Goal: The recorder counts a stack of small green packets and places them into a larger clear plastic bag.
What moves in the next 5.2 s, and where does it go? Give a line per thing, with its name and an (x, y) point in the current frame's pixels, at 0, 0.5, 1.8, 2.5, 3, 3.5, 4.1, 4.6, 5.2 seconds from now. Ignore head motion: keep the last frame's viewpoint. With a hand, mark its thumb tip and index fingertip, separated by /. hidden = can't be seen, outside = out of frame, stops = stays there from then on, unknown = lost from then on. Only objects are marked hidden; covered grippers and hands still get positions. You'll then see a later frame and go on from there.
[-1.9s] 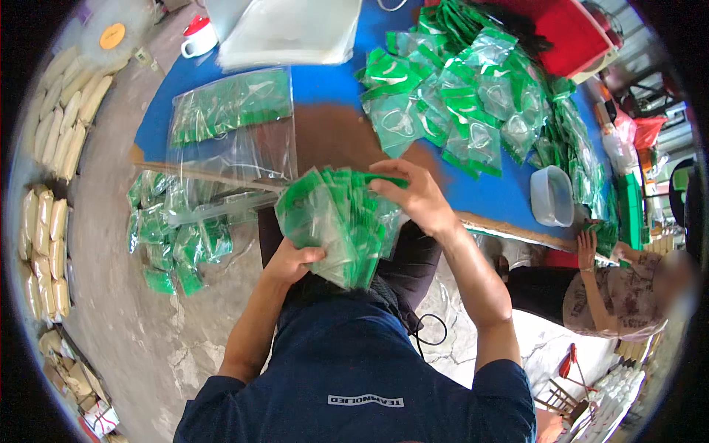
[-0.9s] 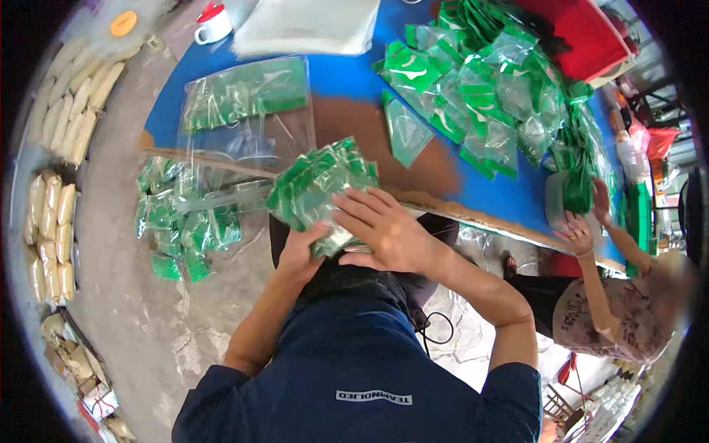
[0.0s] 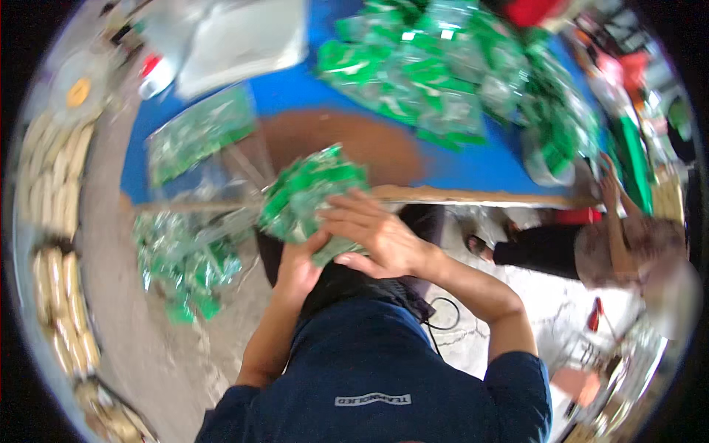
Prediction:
stack of green packets: (310, 199) (303, 215) (301, 221) (297, 220) (304, 214) (304, 211) (306, 207) (313, 209) (306, 207)
small green and clear packet: hidden (405, 138) (327, 211) (318, 216) (324, 214) (325, 210) hidden hidden hidden
small green and clear packet: hidden (439, 130) (424, 142) (433, 195) (434, 193) (431, 191) hidden hidden hidden
left hand: (314, 231)/(319, 205) (283, 247)/(296, 226) (279, 249)/(296, 229) (263, 240)/(294, 219) (269, 237)/(296, 214) (268, 235)/(294, 211) (276, 235)/(300, 211) (296, 236)/(307, 215) (308, 229)/(309, 206)
right hand: (340, 260)/(326, 226) (388, 179)/(410, 151) (388, 168)/(415, 142) (445, 220)/(447, 216) (446, 240)/(444, 211) (439, 232)/(455, 206) (430, 237)/(428, 229) (408, 82)/(416, 64) (322, 117)/(328, 94)

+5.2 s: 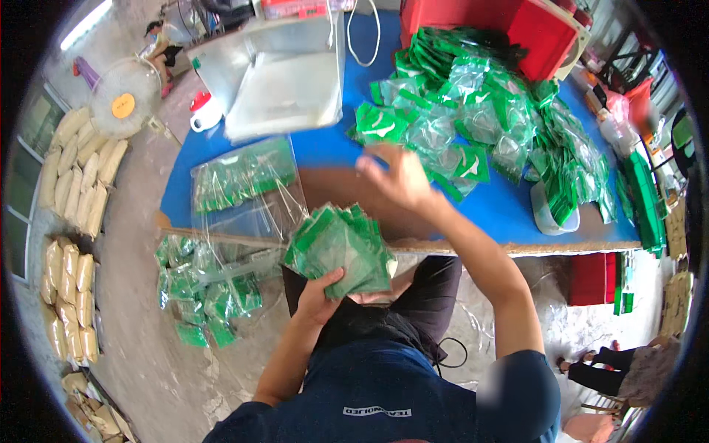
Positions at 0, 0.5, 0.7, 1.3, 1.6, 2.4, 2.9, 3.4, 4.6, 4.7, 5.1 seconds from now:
stack of green packets: (338, 251) (330, 247) (328, 247) (361, 192) (361, 180) (370, 189) (365, 218) (375, 261) (419, 192) (402, 204) (396, 189)
large clear plastic bag: (248, 197) (248, 197) (248, 197) (248, 197) (248, 197) (248, 197) (248, 197) (248, 197) (280, 193) (280, 194) (289, 183)
small green and clear packet: hidden (367, 137) (343, 242) hidden hidden hidden hidden hidden hidden hidden hidden
left hand: (339, 270)/(341, 251) (336, 267)/(337, 251) (339, 267)/(337, 244) (358, 226)/(350, 188) (371, 223)/(340, 162) (371, 226)/(346, 169) (355, 247)/(360, 205) (362, 261)/(333, 215) (285, 222)/(281, 211) (294, 220)/(289, 208) (331, 228)/(309, 187)
right hand: (360, 173)/(366, 153) (393, 135)/(388, 138) (365, 236)/(367, 225) (366, 232)/(385, 171) (364, 219)/(383, 165) (372, 227)/(384, 178) (398, 214)/(349, 257) (381, 288)/(398, 223) (448, 198)/(426, 189) (428, 208)/(417, 194) (411, 201)/(415, 175)

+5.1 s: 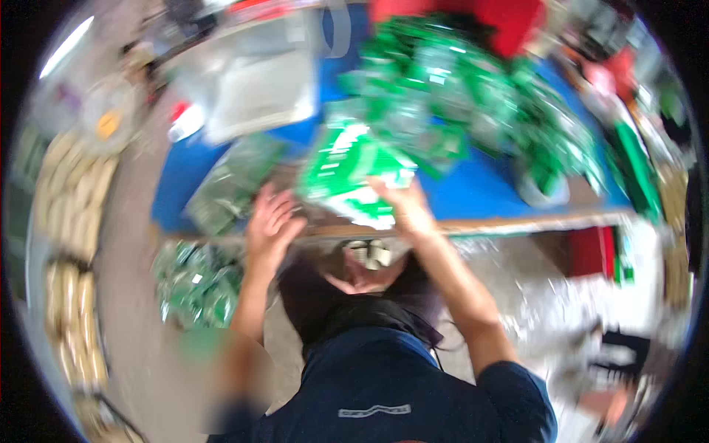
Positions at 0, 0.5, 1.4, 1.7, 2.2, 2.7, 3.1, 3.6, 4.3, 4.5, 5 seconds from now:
stack of green packets: (352, 172) (358, 177) (341, 211) (344, 213) stops
left hand: (298, 222)/(273, 186) (338, 174)/(363, 170) (333, 200)/(354, 193) (334, 202)/(354, 198) (336, 203)/(357, 200) (336, 204)/(357, 203) (336, 204)/(358, 200) (330, 201)/(354, 193) (327, 205)/(354, 194) stops
right hand: (369, 181)/(371, 156) (351, 214)/(406, 173) (386, 241)/(394, 222) (397, 233)/(398, 224) (399, 242)/(396, 231) (391, 244)/(398, 230) (394, 250)/(383, 232) (374, 253)/(392, 234) (380, 249)/(383, 236) (364, 257)/(383, 237) (377, 246)/(386, 234)

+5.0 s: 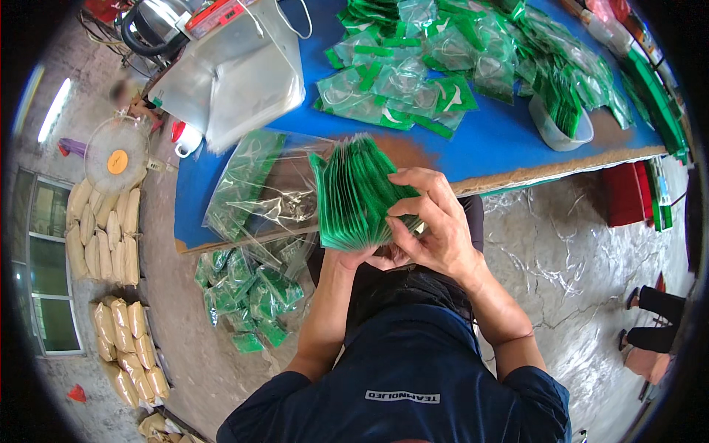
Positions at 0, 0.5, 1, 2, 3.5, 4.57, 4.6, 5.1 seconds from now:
stack of green packets: (360, 194) (356, 193) (347, 197) (380, 189) (447, 134) (302, 185) (304, 183) (329, 193)
large clear plastic bag: (266, 187) (266, 187) (266, 187) (266, 187) (266, 187) (236, 203) stops
left hand: (341, 186)/(366, 173) (340, 189)/(364, 177) (331, 188)/(367, 171) (339, 183)/(375, 170) (335, 159)/(315, 139) (274, 206)/(265, 198) (277, 205)/(267, 198) (274, 189)/(267, 194)
right hand: (394, 223)/(400, 209) (381, 233)/(387, 217) (381, 233)/(380, 215) (399, 219)/(422, 160) (429, 169)/(465, 120) (327, 165)/(327, 169) (327, 159)/(327, 163) (355, 163)/(354, 169)

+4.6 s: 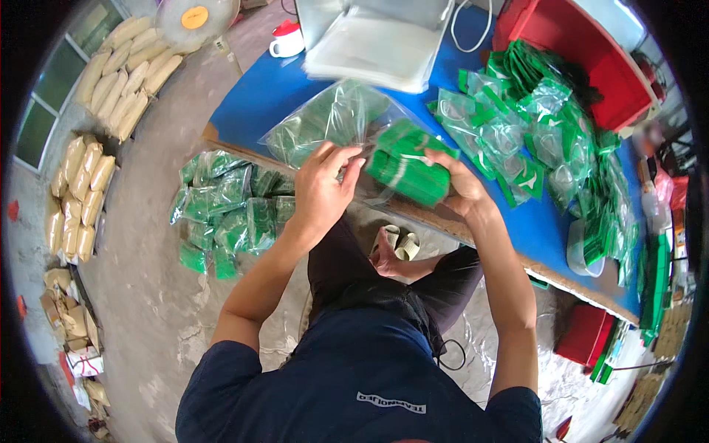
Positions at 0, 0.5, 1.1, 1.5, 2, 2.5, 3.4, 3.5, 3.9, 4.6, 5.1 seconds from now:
stack of green packets: (410, 163) (431, 187) (352, 124) (360, 125) (371, 122) (352, 95) stops
large clear plastic bag: (336, 133) (339, 131) (338, 137) (361, 145) (378, 151) (393, 156) (351, 126) stops
stack of green packets: (596, 239) (596, 239) (596, 239) (596, 239) (596, 239) (596, 239) (519, 189) (466, 185) (440, 156) (447, 164) (438, 166)
left hand: (359, 161)/(357, 149) (366, 145)/(358, 145) (414, 161)/(405, 156) (312, 101)/(311, 96) (331, 147)/(340, 102) (355, 139)/(359, 92) (467, 205)/(463, 111) (461, 201)/(452, 117) (419, 179)/(432, 132) (436, 190)/(436, 122) (427, 196)/(428, 151)
right hand: (425, 155)/(414, 156) (448, 176)/(434, 178) (375, 125)/(380, 117) (366, 114)/(388, 123) (342, 150)/(384, 128) (562, 217)/(610, 227) (529, 182)/(534, 175) (475, 178)/(480, 165) (436, 186)/(480, 140) (436, 193)/(479, 153) (445, 207)/(466, 166)

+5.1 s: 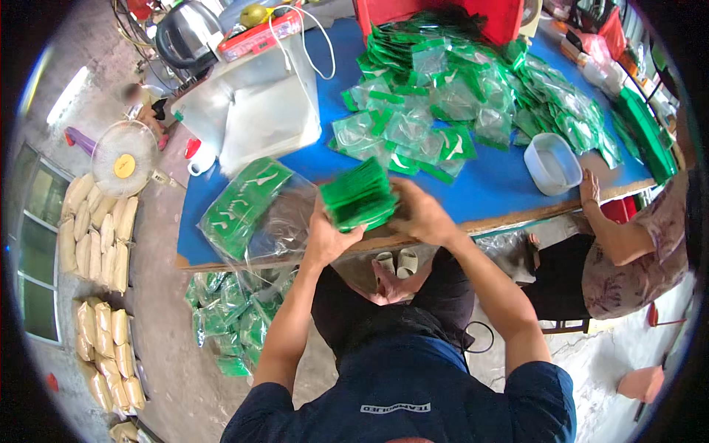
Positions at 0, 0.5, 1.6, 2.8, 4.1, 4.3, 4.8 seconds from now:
large clear plastic bag: (263, 213) (263, 213) (265, 216) (255, 214) (314, 231) (321, 229) (338, 233)
stack of green packets: (359, 196) (399, 245) (377, 233) (312, 246) (345, 197) (320, 196) (330, 192)
left hand: (367, 225)/(346, 188) (374, 253)/(388, 231) (287, 234)/(279, 213) (278, 201)/(276, 193) (343, 173)/(339, 168) (266, 175)/(260, 164) (291, 230)/(278, 206)
right hand: (385, 226)/(389, 178) (384, 225)/(376, 228) (378, 212)/(375, 204) (300, 224)/(299, 225) (369, 194)/(326, 193) (326, 197)/(313, 198) (340, 224)/(349, 243)

